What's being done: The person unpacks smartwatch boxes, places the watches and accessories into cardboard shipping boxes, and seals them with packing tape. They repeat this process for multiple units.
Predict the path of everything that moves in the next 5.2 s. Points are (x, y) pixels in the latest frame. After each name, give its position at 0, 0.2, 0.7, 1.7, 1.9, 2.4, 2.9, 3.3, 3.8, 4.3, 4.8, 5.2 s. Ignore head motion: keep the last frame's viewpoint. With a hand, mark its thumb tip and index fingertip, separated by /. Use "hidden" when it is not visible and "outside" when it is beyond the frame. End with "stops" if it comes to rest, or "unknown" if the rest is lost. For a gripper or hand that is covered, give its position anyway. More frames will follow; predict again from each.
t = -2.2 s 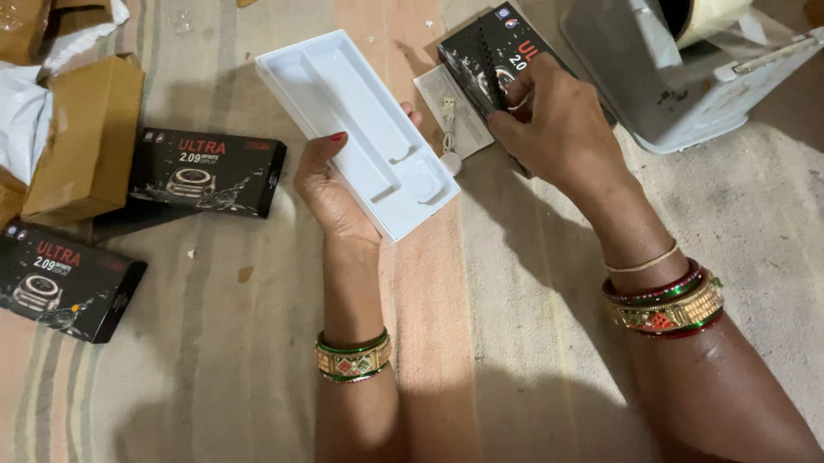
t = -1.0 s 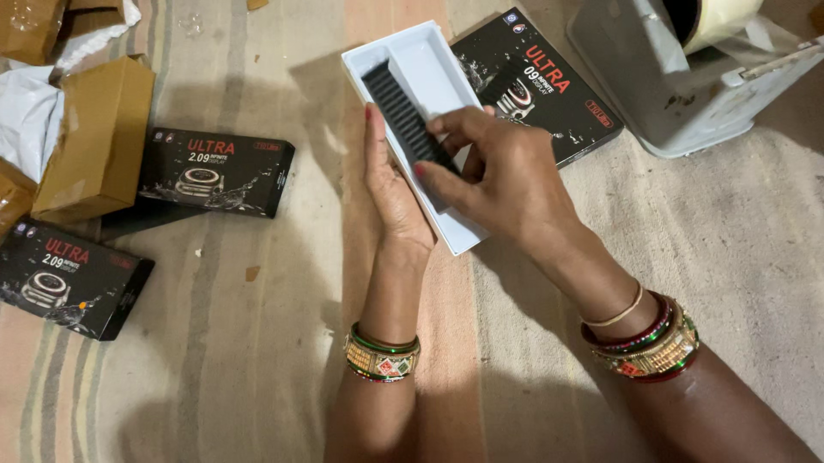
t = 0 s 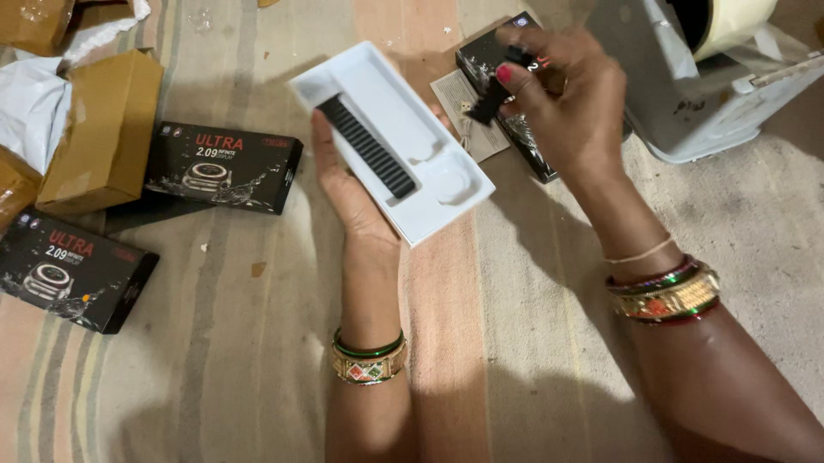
white plastic tray: (390, 141) (440, 150) (417, 140) (367, 143) (394, 141) (361, 138) (306, 148) (343, 141) (378, 136) (405, 138) (384, 137) (373, 134)
black ribbed watch strap: (367, 145) (413, 146) hidden hidden hidden hidden hidden hidden hidden hidden hidden hidden
black watch strap with buckle: (498, 89) (461, 112) (390, 141) (344, 151) (375, 146) (338, 151) (289, 166) (323, 154) (358, 146) (382, 145) (367, 147) (360, 148)
white charging cable: (466, 116) hidden hidden (476, 73) (419, 97) (380, 112) (320, 121) (365, 116) (404, 113) (432, 115) (404, 110) (397, 107)
silver smartwatch body: hidden hidden hidden hidden hidden (447, 205) (435, 198) (504, 93) (601, 88) (586, 90) (459, 136) (450, 153)
left hand: (321, 115)/(385, 83) (373, 99)/(426, 93) (338, 106)/(399, 100) (291, 120)/(355, 83) (315, 118)/(380, 87) (271, 124)/(338, 86) (212, 159)/(263, 94) (255, 121)/(335, 79) (287, 113)/(374, 73) (317, 109)/(406, 70) (300, 123)/(362, 72) (292, 127)/(358, 74)
right hand: (513, 69)/(510, 43) (477, 76)/(482, 54) (472, 86)/(472, 49) (495, 81)/(497, 70) (458, 103)/(461, 96) (479, 92)/(481, 87) (425, 212)/(415, 190) (566, 33)/(505, 63) outside outside/(534, 56) (467, 123)/(472, 95) (455, 132)/(464, 122)

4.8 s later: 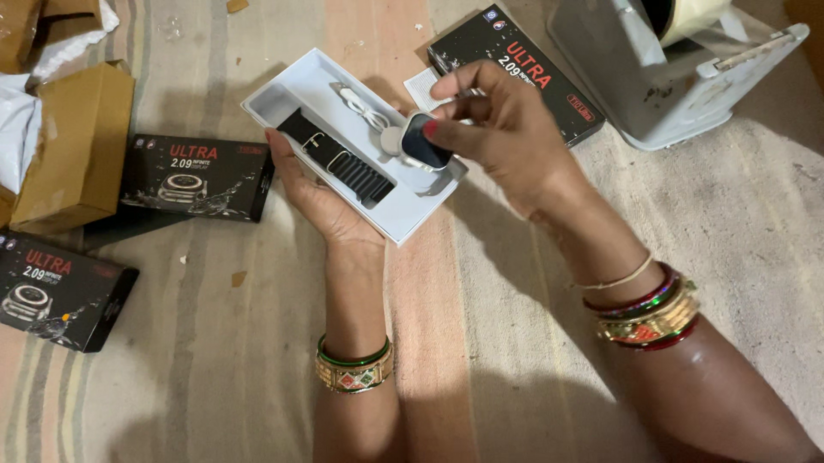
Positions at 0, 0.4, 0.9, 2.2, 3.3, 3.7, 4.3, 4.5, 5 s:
white plastic tray: (354, 145) (343, 143) (288, 154) (356, 143) (340, 175) hidden hidden hidden hidden
black watch strap with buckle: (336, 157) (329, 158) (277, 175) (336, 161) hidden hidden hidden hidden hidden
white charging cable: (371, 118) (364, 116) (303, 126) (374, 116) hidden hidden hidden hidden hidden
silver smartwatch body: (426, 141) (419, 159) (363, 155) (428, 169) hidden hidden hidden hidden hidden
white paper leaflet: (430, 95) (430, 95) (442, 113) (345, 133) hidden hidden hidden hidden hidden
black ULTRA smartwatch box lid: (518, 80) (518, 80) (518, 80) (501, 84) (353, 139) (354, 140) (447, 146) (472, 135) (513, 77)
left hand: (268, 136)/(328, 82) (260, 140)/(324, 85) (201, 168)/(249, 99) (270, 142)/(334, 85) (290, 135)/(330, 99) (291, 132)/(334, 99) (405, 111)/(406, 107) (410, 40)/(375, 11) outside
right hand: (435, 128)/(439, 100) (425, 138)/(433, 127) (449, 149)/(455, 111) (484, 145)/(518, 46) (386, 219)/(403, 122) (389, 225)/(398, 126) (441, 137)/(444, 136) (457, 126)/(457, 136) (474, 112)/(468, 100)

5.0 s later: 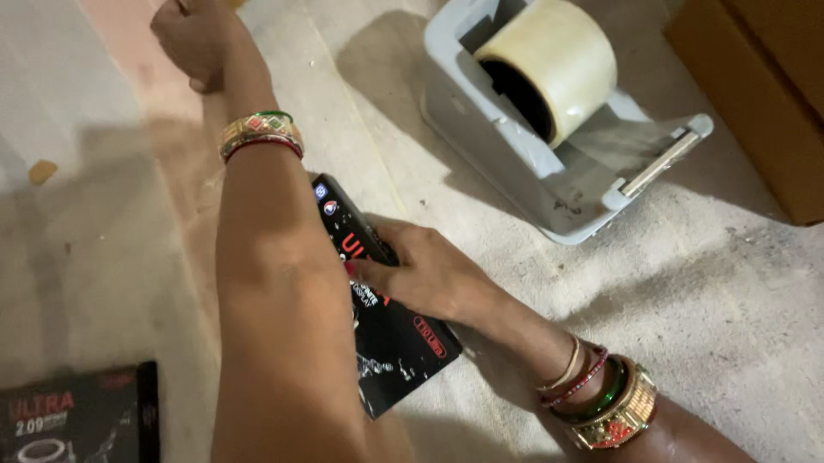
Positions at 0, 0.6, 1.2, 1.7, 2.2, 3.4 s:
black ULTRA smartwatch box lid: (373, 298) (410, 328) (536, 294) (474, 254) (452, 246) (527, 303)
brown cardboard shipping box: hidden (211, 180) (372, 310) (234, 316) (235, 338) (268, 454)
left hand: outside/(198, 19) (257, 314)/(275, 298) (326, 255)/(214, 253) (184, 315)/(114, 312) (319, 325)/(282, 257) (379, 376)/(341, 321)
right hand: (355, 275)/(347, 247) (449, 310)/(393, 265) (607, 255)/(563, 243) (531, 238)/(524, 205) (466, 261)/(668, 73) (547, 276)/(717, 209)

